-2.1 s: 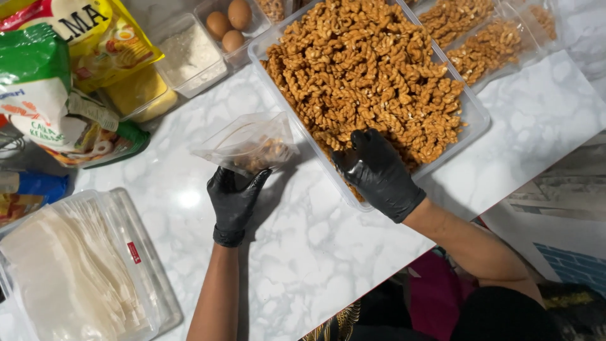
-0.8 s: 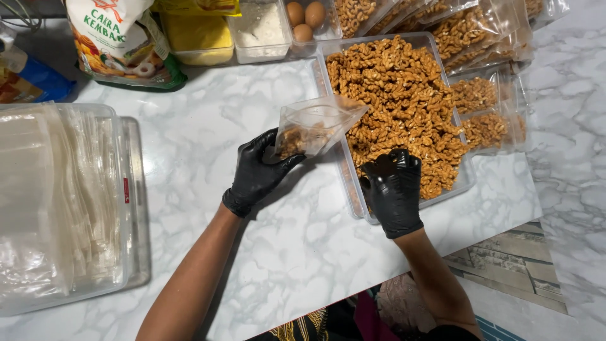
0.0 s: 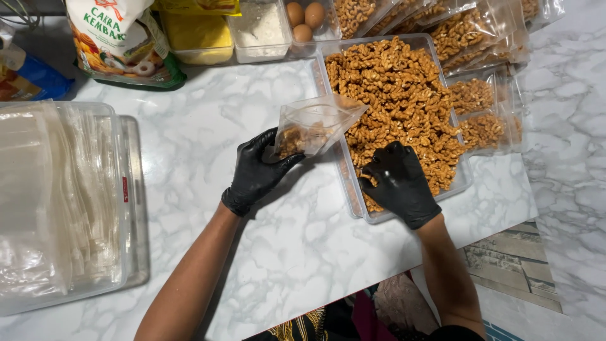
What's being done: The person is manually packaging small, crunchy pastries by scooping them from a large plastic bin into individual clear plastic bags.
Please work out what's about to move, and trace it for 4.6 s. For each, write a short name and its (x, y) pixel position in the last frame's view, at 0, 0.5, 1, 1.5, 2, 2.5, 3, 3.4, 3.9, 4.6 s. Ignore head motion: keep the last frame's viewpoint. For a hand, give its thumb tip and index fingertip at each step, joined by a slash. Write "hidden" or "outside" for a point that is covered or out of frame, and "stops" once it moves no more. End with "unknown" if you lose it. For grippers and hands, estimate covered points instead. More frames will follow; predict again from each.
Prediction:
clear plastic bag partly filled with pastries: (313, 127) (313, 139) (299, 140) (298, 135) (306, 133) (290, 132) (288, 133) (294, 132) (308, 134) (312, 136)
right hand: (361, 181)/(366, 166) (360, 130)/(359, 120) (307, 130)/(295, 121) (314, 140)/(312, 122) (398, 158)/(404, 140) (375, 194)/(385, 178) (353, 183)/(361, 169) (351, 183)/(355, 176) (417, 161)/(406, 160) (335, 117)/(342, 110)

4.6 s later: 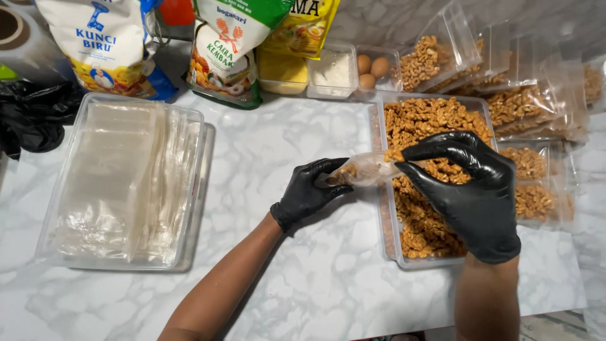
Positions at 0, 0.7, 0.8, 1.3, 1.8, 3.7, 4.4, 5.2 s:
clear plastic bag partly filled with pastries: (365, 170) (362, 177) (359, 176) (355, 163) (346, 168) (350, 175) (355, 144) (359, 143)
small twisted golden pastry: (395, 155) (380, 176) hidden hidden hidden hidden hidden hidden
left hand: (352, 190)/(346, 160) (351, 191)/(350, 164) (351, 191)/(349, 163) (347, 181)/(340, 154) (349, 183)/(343, 155) (366, 204)/(361, 192) (355, 172)/(348, 150) (363, 172)/(356, 149)
right hand: (401, 158)/(409, 153) (394, 171)/(396, 170) (381, 171)/(381, 165) (376, 168)/(375, 152) (371, 173)/(371, 148) (545, 233)/(555, 222) (407, 221)/(410, 216) (398, 216)/(408, 207)

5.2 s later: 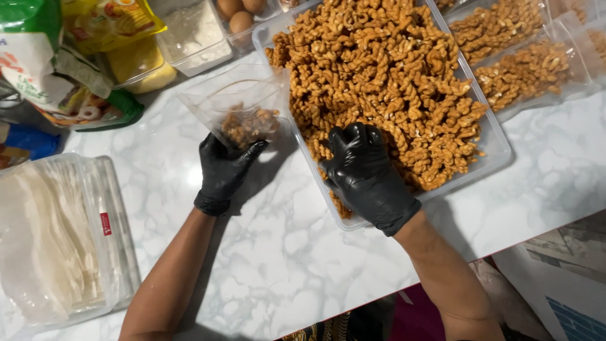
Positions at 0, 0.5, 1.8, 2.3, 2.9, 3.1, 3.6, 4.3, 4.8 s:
clear plastic bag partly filled with pastries: (241, 111) (241, 108) (250, 122) (247, 127) (242, 132) (238, 134) (239, 127) (248, 127) (244, 127)
left hand: (264, 141)/(242, 118) (260, 144)/(239, 119) (250, 157)/(234, 125) (250, 159)/(233, 123) (251, 161)/(234, 125) (250, 159)/(235, 131) (254, 153)/(231, 124) (269, 158)/(246, 130) (269, 156)/(244, 131)
right hand: (326, 175)/(332, 161) (331, 185)/(323, 167) (213, 116)/(217, 101) (184, 123)/(196, 123) (212, 147)/(196, 132) (181, 161)/(183, 142) (177, 158)/(169, 144) (239, 150)/(241, 145) (322, 154)/(326, 141)

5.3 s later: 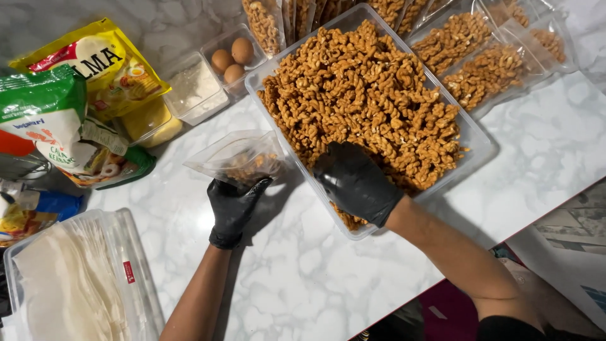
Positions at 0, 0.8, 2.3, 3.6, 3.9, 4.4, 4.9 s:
clear plastic bag partly filled with pastries: (241, 159) (243, 159) (250, 159) (252, 164) (250, 164) (255, 158) (250, 157)
right hand: (322, 182)/(318, 170) (335, 190)/(328, 165) (330, 194)/(321, 176) (201, 181)/(187, 173) (201, 182)/(181, 175) (316, 179)/(306, 176) (329, 184)/(318, 178)

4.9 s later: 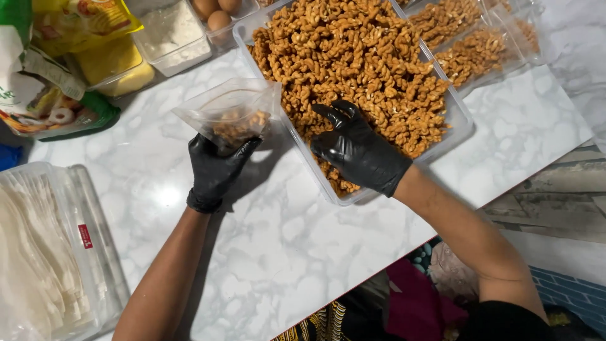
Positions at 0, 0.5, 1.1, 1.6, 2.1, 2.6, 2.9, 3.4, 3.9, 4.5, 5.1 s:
left hand: (256, 143)/(230, 122) (255, 140)/(235, 120) (251, 143)/(229, 114) (246, 135)/(224, 117) (256, 135)/(225, 107) (258, 139)/(222, 110) (256, 136)/(224, 108) (254, 134)/(229, 115) (250, 145)/(229, 115) (251, 146)/(225, 114) (254, 147)/(230, 121)
right hand: (321, 146)/(310, 138) (308, 105)/(304, 105) (228, 94)/(210, 89) (320, 135)/(307, 124) (346, 154)/(329, 141) (336, 154)/(328, 134) (335, 153)/(319, 137) (320, 163)/(313, 129) (258, 107)/(250, 84) (220, 95)/(195, 93) (241, 128)/(227, 116)

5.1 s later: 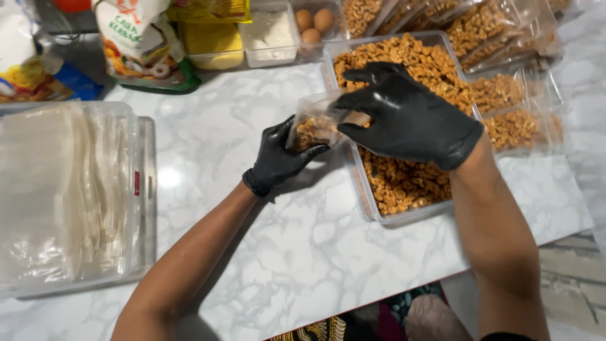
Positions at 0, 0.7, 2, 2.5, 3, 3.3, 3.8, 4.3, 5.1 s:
clear plastic bag partly filled with pastries: (317, 124) (315, 119) (304, 118) (306, 116) (305, 115) (304, 115) (299, 116) stops
left hand: (324, 147)/(312, 119) (328, 143)/(319, 113) (325, 145)/(312, 115) (327, 143)/(314, 114) (321, 141)/(312, 112) (320, 141)/(311, 113) (315, 143)/(305, 120) (310, 149)/(296, 119) (318, 147)/(303, 114)
right hand: (344, 125)/(339, 111) (410, 157)/(407, 160) (389, 199)/(385, 174) (402, 141)/(413, 118) (392, 175)/(393, 169) (410, 137)/(429, 117) (389, 200)/(385, 179) (392, 204)/(380, 185) (395, 205)/(386, 186)

